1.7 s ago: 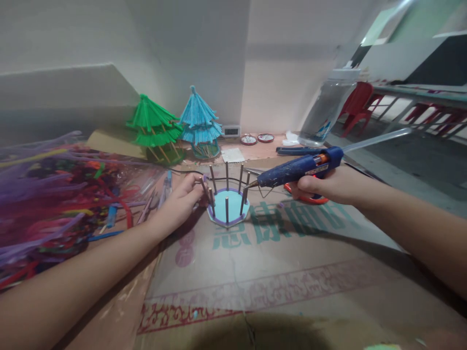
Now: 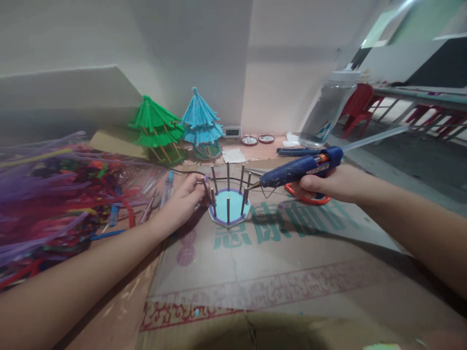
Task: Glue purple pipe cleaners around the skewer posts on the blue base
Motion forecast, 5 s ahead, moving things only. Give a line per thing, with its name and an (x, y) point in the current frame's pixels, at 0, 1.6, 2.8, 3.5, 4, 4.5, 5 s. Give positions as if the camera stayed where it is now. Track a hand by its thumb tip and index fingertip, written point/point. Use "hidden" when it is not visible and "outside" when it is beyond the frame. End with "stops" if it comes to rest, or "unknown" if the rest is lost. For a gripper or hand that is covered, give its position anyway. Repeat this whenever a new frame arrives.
short purple pipe cleaner piece: (208, 185) (231, 125) (242, 179) (239, 185) (239, 193) stops
left hand: (212, 185)/(207, 188) (228, 135)/(234, 124) (247, 195)/(239, 164) (231, 213)/(230, 203) (230, 206)/(233, 198) (228, 193)/(237, 196) (234, 207)/(237, 203)

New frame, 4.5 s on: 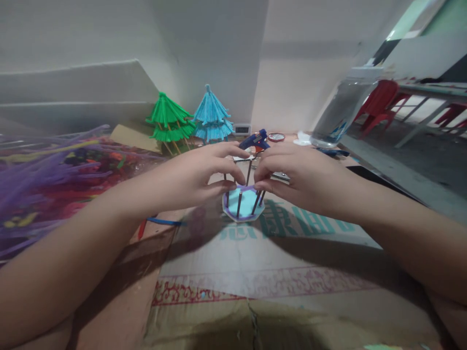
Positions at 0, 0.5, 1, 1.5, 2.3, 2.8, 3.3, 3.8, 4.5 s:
short purple pipe cleaner piece: (247, 188) (246, 190) (246, 190) (257, 188) (255, 189) (258, 192) (258, 192) (258, 193) (251, 189)
left hand: (237, 187)/(245, 190) (241, 201)/(245, 198) (241, 206)/(244, 193) (250, 187)/(255, 182) (250, 193)/(256, 188) (248, 191)/(254, 192) (248, 191)/(252, 192) (249, 191)/(251, 190) (243, 206)/(245, 176)
right hand: (254, 182)/(259, 187) (253, 183)/(257, 189) (255, 182)/(256, 175) (267, 201)/(263, 193) (256, 207)/(249, 210) (256, 207)/(248, 209) (255, 207)/(248, 211) (255, 207)/(247, 210) (281, 195)/(279, 193)

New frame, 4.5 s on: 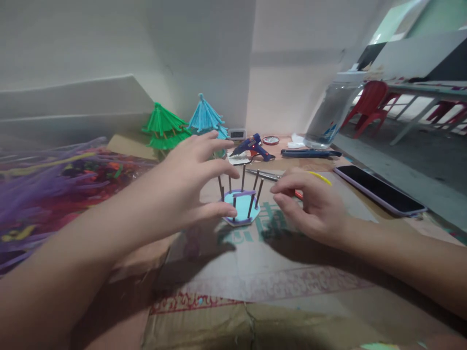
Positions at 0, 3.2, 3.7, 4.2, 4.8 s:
smartphone in purple case: (377, 190) (321, 199) (365, 180) (368, 185) (368, 185)
right hand: (272, 198)/(270, 196) (338, 219)/(332, 178) (358, 191)/(379, 169) (347, 152)/(343, 154) (266, 189)/(247, 192)

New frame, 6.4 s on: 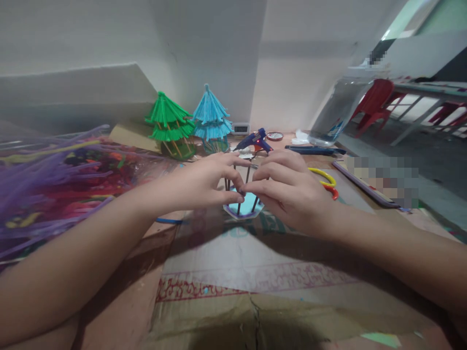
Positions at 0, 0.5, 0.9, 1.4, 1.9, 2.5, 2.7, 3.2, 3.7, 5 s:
short purple pipe cleaner piece: (242, 191) (251, 187) (254, 187) (252, 187) hidden hidden hidden (252, 188) (256, 187) (249, 187)
left hand: (244, 198)/(244, 198) (250, 198)/(248, 183) (254, 189)/(259, 184) (254, 191)/(254, 186) (255, 190)/(258, 190) (254, 191)/(255, 190) (254, 191)/(256, 190) (251, 191)/(248, 189) (251, 189)/(249, 189) (219, 159)/(205, 162)
right hand: (253, 190)/(244, 195) (288, 162)/(283, 166) (266, 200)/(257, 192) (257, 205)/(250, 201) (258, 203)/(250, 204) (256, 204)/(250, 205) (256, 204)/(250, 205) (258, 203)/(251, 205) (258, 204)/(251, 205) (274, 185)/(273, 185)

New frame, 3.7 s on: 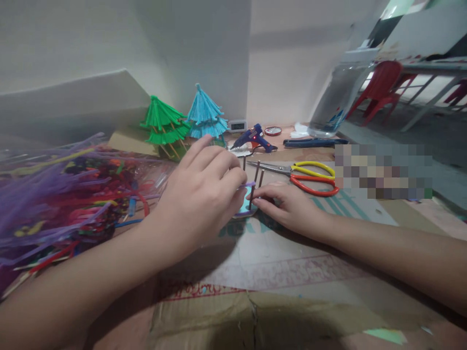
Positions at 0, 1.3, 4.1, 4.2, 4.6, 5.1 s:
long purple pipe cleaner: hidden hidden (306, 154) (267, 198) (266, 200) (260, 139)
left hand: (242, 187)/(242, 187) (209, 159)/(197, 163) (235, 208)/(273, 170) (234, 189)/(247, 138) (229, 202)/(243, 194) (190, 152)/(185, 167)
right hand: (254, 201)/(248, 203) (270, 182)/(269, 181) (330, 190)/(302, 199) (303, 213)/(281, 207) (288, 202)/(272, 210) (338, 128)/(320, 139)

